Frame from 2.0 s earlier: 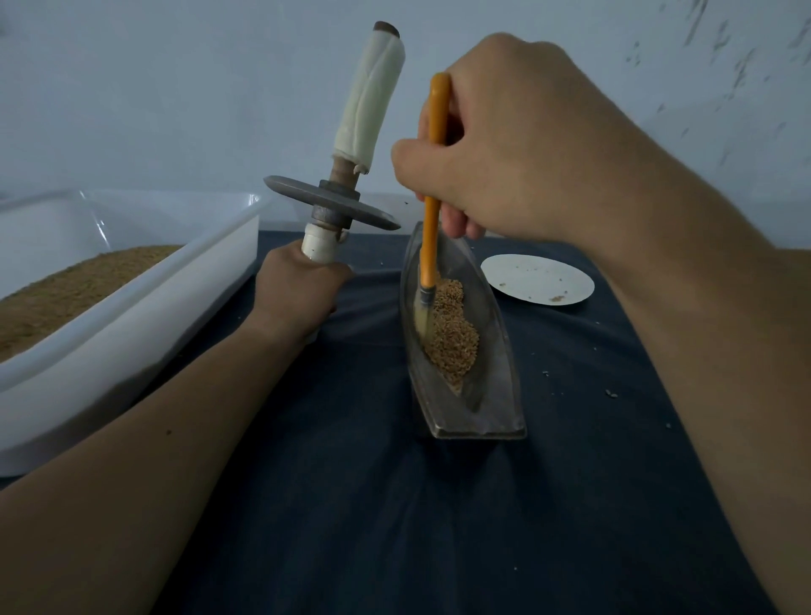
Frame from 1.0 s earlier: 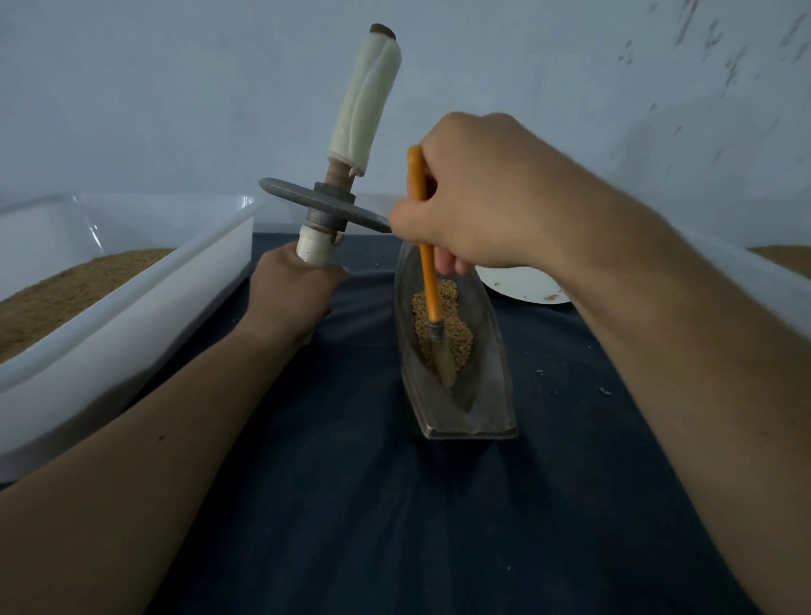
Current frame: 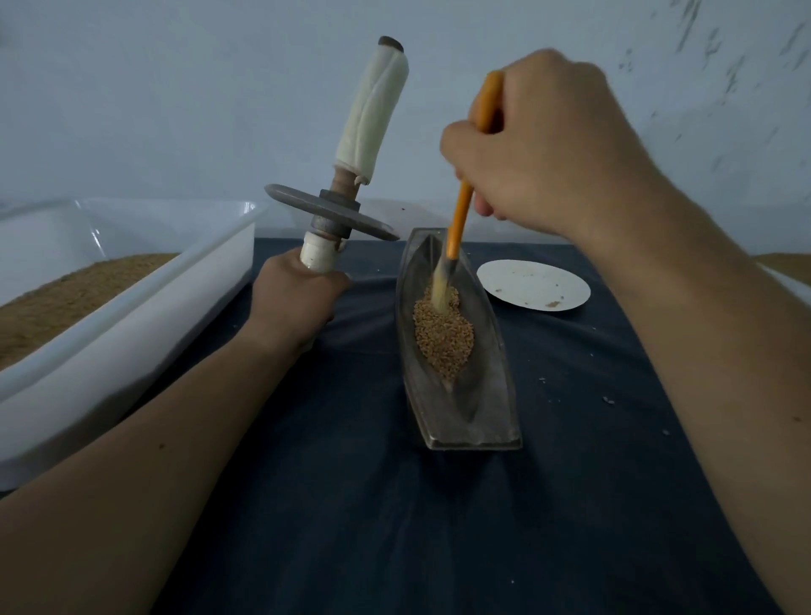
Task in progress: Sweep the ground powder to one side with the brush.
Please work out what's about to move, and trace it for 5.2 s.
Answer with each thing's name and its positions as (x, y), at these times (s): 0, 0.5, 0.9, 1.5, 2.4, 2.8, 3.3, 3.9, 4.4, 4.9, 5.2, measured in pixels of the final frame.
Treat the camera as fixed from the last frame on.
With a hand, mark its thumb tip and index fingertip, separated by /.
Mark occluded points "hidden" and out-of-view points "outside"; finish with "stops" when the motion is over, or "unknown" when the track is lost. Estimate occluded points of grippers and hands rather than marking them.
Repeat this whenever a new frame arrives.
orange-handled brush: (464, 197) (461, 245) (460, 245) (454, 245) (457, 225) (463, 237) (461, 231) (478, 216) (573, 228) (574, 249) (568, 264)
metal grinding wheel with white-wrapped handles: (333, 213) (335, 214) (337, 214) (338, 215) (342, 216) (341, 215) (343, 216) (343, 217) (351, 220) (362, 226) (365, 228)
left hand: (347, 273)/(332, 275) (347, 273)/(333, 272) (348, 273)/(335, 272) (349, 274)/(335, 272) (351, 276)/(338, 273) (351, 275)/(337, 272) (352, 276)/(337, 271) (352, 278)/(337, 277) (356, 278)/(340, 278) (360, 284)/(346, 276) (361, 285)/(346, 276)
right hand: (456, 132)/(472, 155) (460, 197)/(477, 233) (462, 190)/(478, 229) (459, 199)/(474, 235) (452, 169)/(480, 204) (469, 183)/(489, 215) (467, 178)/(488, 220) (501, 153)/(503, 198) (612, 196)/(612, 202) (602, 214)/(613, 223) (594, 271)/(588, 259)

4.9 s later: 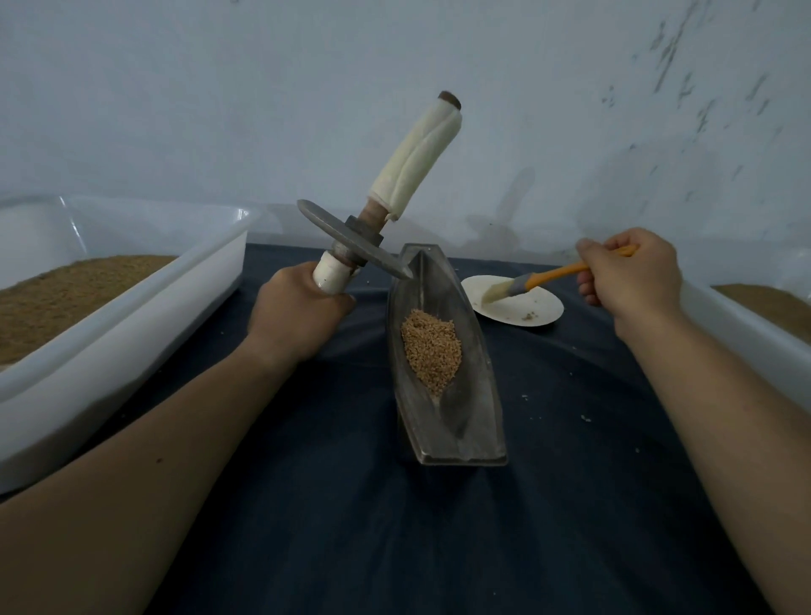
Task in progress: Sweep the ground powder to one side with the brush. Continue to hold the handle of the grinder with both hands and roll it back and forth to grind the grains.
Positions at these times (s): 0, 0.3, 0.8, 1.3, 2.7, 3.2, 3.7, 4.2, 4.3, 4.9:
orange-handled brush: (558, 273) (553, 286) (531, 323) (537, 326) (557, 348) stops
metal grinding wheel with white-wrapped handles: (356, 240) (360, 242) (361, 243) (365, 246) (437, 305) (439, 283) (420, 285) (426, 282) (433, 308) (435, 324)
left hand: (352, 296)/(338, 288) (352, 297)/(339, 288) (353, 297)/(341, 293) (354, 300)/(343, 292) (369, 314)/(371, 305) (369, 284)/(368, 278) (367, 301)/(370, 296) (371, 293)/(372, 291) (368, 327)/(369, 316) (352, 329)/(355, 315)
right hand: (584, 241)/(594, 249) (575, 294)/(570, 282) (532, 326)/(541, 331) (536, 329)/(548, 344) (491, 320)/(496, 309) (487, 310)/(487, 302) (476, 285)/(473, 281) (477, 295)/(470, 288) (493, 321)/(492, 312) (508, 332)/(510, 312)

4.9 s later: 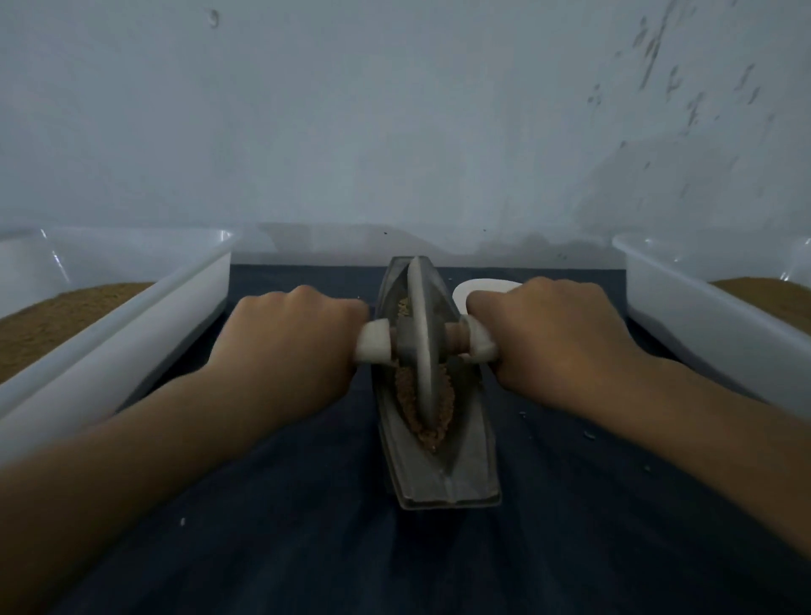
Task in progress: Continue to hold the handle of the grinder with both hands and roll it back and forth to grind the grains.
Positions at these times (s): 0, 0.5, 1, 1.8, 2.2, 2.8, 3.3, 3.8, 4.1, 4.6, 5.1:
metal grinding wheel with white-wrapped handles: (423, 340) (424, 339) (431, 342) (427, 300) (425, 307) (418, 294) (420, 293) (426, 290) (438, 341) (432, 342) (425, 339)
left hand: (337, 349)/(338, 335) (340, 333)/(342, 325) (348, 353)/(345, 336) (340, 288)/(341, 285) (353, 303)/(351, 304) (348, 285)/(348, 288) (346, 292)/(347, 291) (355, 276)/(359, 273) (342, 345)/(345, 327) (337, 357)/(339, 335) (339, 345)/(340, 331)
right hand: (501, 344)/(500, 323) (488, 332)/(493, 318) (511, 348)/(505, 327) (469, 306)/(482, 297) (480, 313)/(482, 307) (470, 292)/(473, 285) (467, 299)/(470, 295) (471, 313)/(473, 307) (503, 355)/(512, 332) (508, 357)/(514, 330) (508, 344)/(510, 322)

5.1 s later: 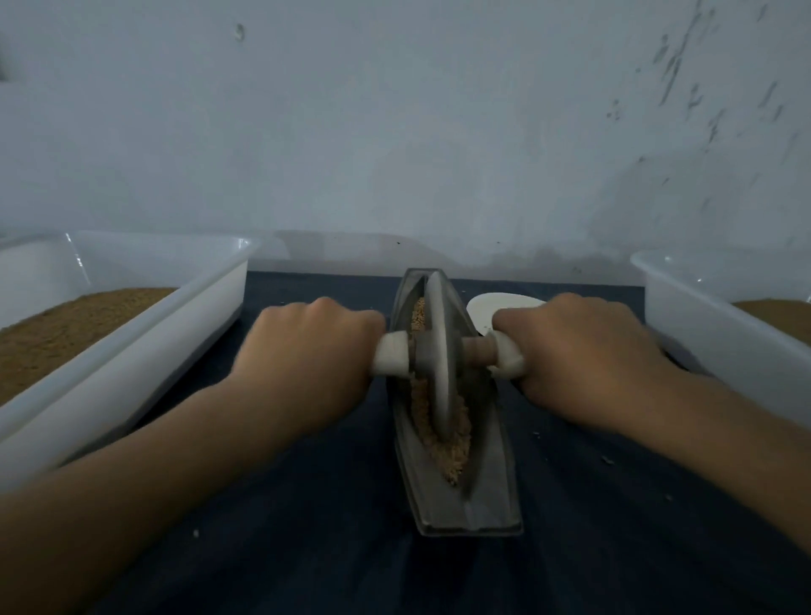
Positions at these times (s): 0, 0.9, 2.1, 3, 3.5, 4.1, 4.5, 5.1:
metal grinding wheel with white-wrapped handles: (440, 354) (448, 304) (426, 327) (430, 307) (450, 343) (436, 328) (438, 335) (448, 348)
left hand: (353, 357)/(355, 343) (378, 284)/(384, 282) (361, 361)/(369, 338) (359, 311)/(358, 310) (354, 337)/(347, 335) (367, 328)/(361, 326) (369, 344)/(366, 338) (358, 353)/(364, 340)
right hand: (525, 362)/(528, 340) (490, 320)/(496, 314) (488, 331)/(503, 323) (479, 313)/(483, 306) (520, 362)/(535, 355) (504, 350)/(506, 343) (510, 348)/(524, 337) (523, 371)/(540, 360)

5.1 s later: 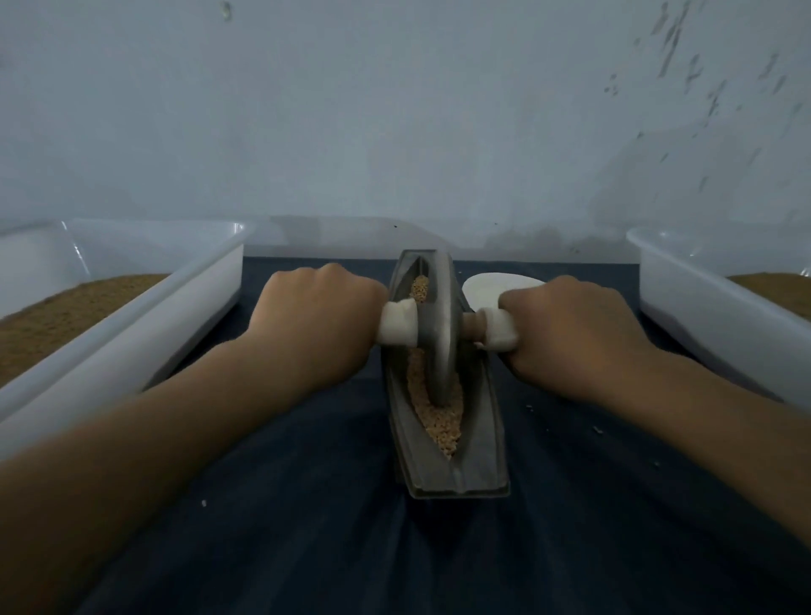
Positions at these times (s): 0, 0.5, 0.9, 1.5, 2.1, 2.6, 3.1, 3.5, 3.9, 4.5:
metal grinding wheel with white-wrapped handles: (442, 326) (431, 316) (433, 288) (419, 295) (431, 293) (432, 282) (422, 283) (438, 327) (438, 331) (443, 343)
left hand: (354, 333)/(359, 319) (362, 335)/(364, 323) (365, 288)/(363, 285) (364, 303)/(359, 300) (366, 306)/(366, 298) (368, 275)/(370, 269) (362, 289)/(359, 283) (345, 325)/(348, 315) (346, 328)/(346, 317) (345, 338)/(342, 322)
right hand: (517, 347)/(533, 335) (510, 330)/(522, 316) (482, 298)/(492, 291) (481, 301)/(487, 291) (485, 305)/(490, 293) (482, 293)/(484, 285) (483, 286)/(481, 276) (500, 329)/(503, 316) (509, 342)/(519, 320) (508, 344)/(521, 328)

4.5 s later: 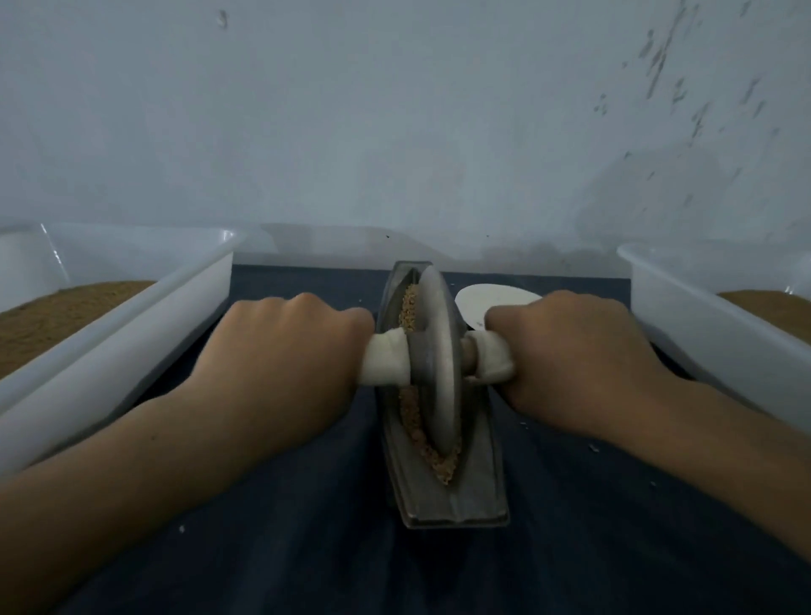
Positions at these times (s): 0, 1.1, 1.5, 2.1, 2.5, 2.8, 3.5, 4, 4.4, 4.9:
metal grinding wheel with white-wrapped handles: (438, 358) (438, 348) (433, 349) (442, 352) (428, 332) (421, 294) (413, 293) (427, 291) (426, 321) (432, 324)
left hand: (338, 351)/(335, 335) (335, 345)/(335, 330) (343, 360)/(344, 340) (335, 352)/(341, 330) (351, 333)/(346, 323) (356, 297)/(351, 293) (346, 309)/(347, 307) (358, 297)/(359, 287) (348, 312)/(345, 307) (343, 319)/(339, 313)
right hand: (504, 359)/(518, 343) (508, 356)/(517, 338) (505, 355)/(510, 340) (517, 364)/(512, 342) (496, 339)/(501, 324) (487, 300)/(481, 287) (486, 285)/(472, 278) (484, 302)/(481, 288) (491, 321)/(485, 308) (500, 329)/(498, 316)

